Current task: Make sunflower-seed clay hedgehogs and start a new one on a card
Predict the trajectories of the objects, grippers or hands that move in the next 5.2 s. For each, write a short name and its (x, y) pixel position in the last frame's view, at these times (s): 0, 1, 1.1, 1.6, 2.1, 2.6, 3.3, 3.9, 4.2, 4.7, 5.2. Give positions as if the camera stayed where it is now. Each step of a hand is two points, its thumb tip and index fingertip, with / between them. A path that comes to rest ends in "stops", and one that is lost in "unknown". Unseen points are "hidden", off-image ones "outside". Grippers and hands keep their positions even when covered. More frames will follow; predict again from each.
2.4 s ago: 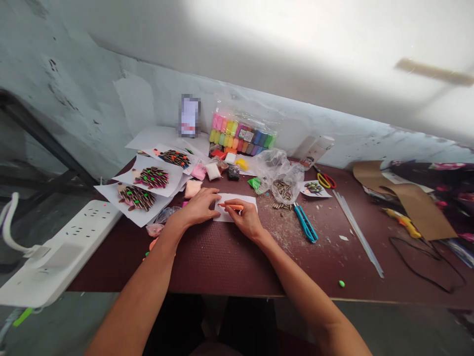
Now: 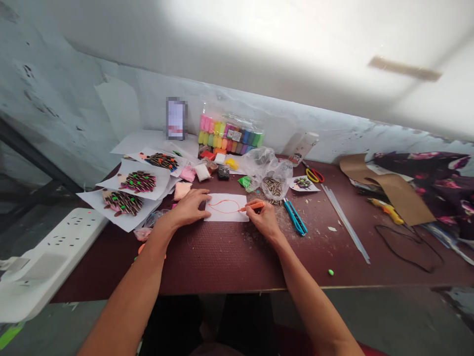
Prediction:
orange crayon: (250, 207) (251, 204) (247, 203) (234, 202) (231, 203) stops
right hand: (247, 207)/(242, 210) (246, 203)/(242, 204) (241, 202)/(239, 204) (229, 202)/(224, 204) (226, 203)/(223, 204) (226, 203)/(223, 204) (227, 204)/(225, 206) (227, 207)/(225, 211) (228, 205)/(226, 208) (226, 204)/(222, 204) (227, 206)/(226, 208)

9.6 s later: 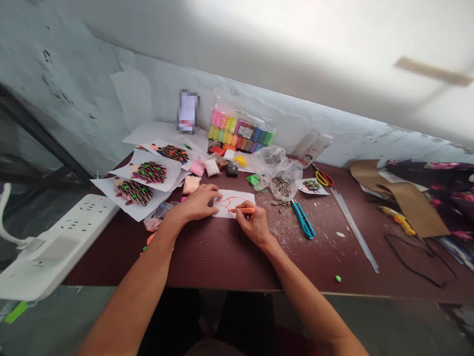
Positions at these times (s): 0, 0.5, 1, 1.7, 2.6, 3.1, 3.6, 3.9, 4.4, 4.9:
orange crayon: (243, 210) (244, 210) (251, 206) (253, 205) (264, 201) (265, 203) (262, 206) (260, 209) stops
left hand: (214, 209)/(223, 200) (214, 208)/(222, 199) (213, 209)/(222, 199) (214, 209)/(222, 200) (212, 207)/(221, 196) (213, 193)/(219, 194) (214, 191)/(217, 194) (215, 191)/(217, 194) (211, 190)/(213, 193) (210, 191)/(213, 194)
right hand: (236, 208)/(235, 214) (239, 208)/(237, 214) (247, 206)/(246, 212) (249, 205)/(249, 212) (262, 192)/(261, 207) (260, 194)/(263, 206) (253, 201)/(261, 213) (254, 205)/(263, 215) (256, 208)/(261, 217) (257, 210)/(262, 217)

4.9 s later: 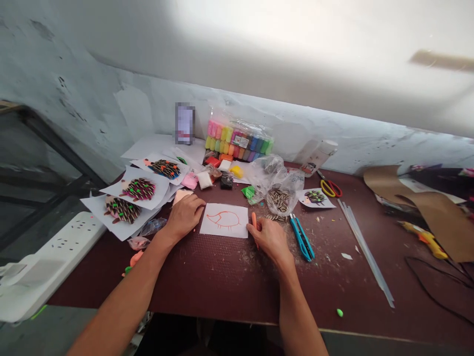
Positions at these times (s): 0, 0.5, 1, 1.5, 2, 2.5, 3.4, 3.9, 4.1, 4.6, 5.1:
left hand: (201, 205)/(205, 207) (201, 204)/(205, 207) (201, 204)/(205, 207) (201, 203)/(208, 204) (201, 204)/(208, 204) (199, 197)/(206, 198) (204, 206)/(212, 205) (203, 198)/(211, 199) (210, 198)/(218, 198) (202, 192)/(212, 193) (206, 205)/(215, 203)
right hand: (250, 225)/(255, 232) (252, 222)/(257, 232) (253, 221)/(258, 229) (254, 221)/(259, 227) (252, 221)/(258, 230) (256, 215)/(259, 225) (257, 215)/(259, 225) (257, 211)/(257, 221) (256, 210)/(257, 222) (252, 209)/(251, 219) (253, 210)/(256, 221)

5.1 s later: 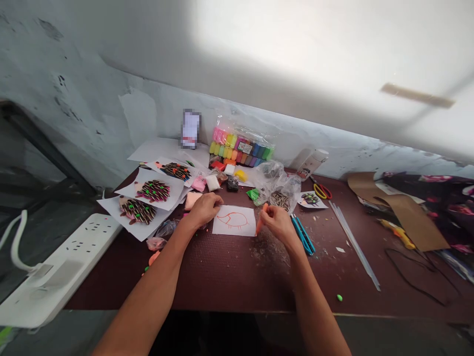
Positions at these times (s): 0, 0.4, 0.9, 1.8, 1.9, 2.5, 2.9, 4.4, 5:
orange crayon: (261, 220) (245, 205) (249, 205) (242, 213) (242, 213) (242, 213) (242, 213) (241, 214) (239, 215)
right hand: (261, 211)/(263, 220) (247, 207)/(247, 205) (245, 208)/(244, 202) (239, 210)/(235, 216) (239, 210)/(234, 216) (238, 211)/(235, 216) (238, 211)/(235, 217) (237, 212)/(233, 217) (234, 213)/(230, 218)

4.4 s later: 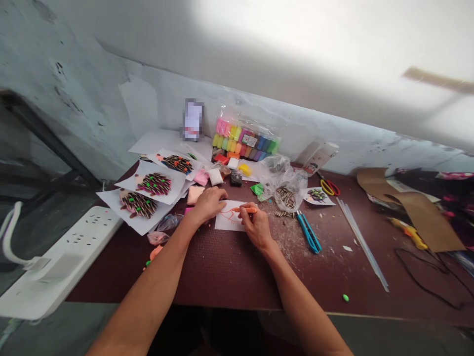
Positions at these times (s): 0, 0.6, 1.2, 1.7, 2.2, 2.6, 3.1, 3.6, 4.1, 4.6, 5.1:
orange crayon: (245, 210) (242, 210) (240, 211) (241, 211) (240, 212) (238, 213) (238, 212) (237, 212) (236, 213) (235, 213) (240, 212)
right hand: (241, 207)/(237, 212) (238, 208)/(233, 213) (236, 210)/(230, 213) (235, 210)/(230, 213) (236, 210)/(230, 215) (234, 211)/(229, 214) (233, 211)/(229, 214) (232, 211)/(228, 215) (231, 211)/(228, 214) (231, 211)/(228, 216) (235, 210)/(231, 216)

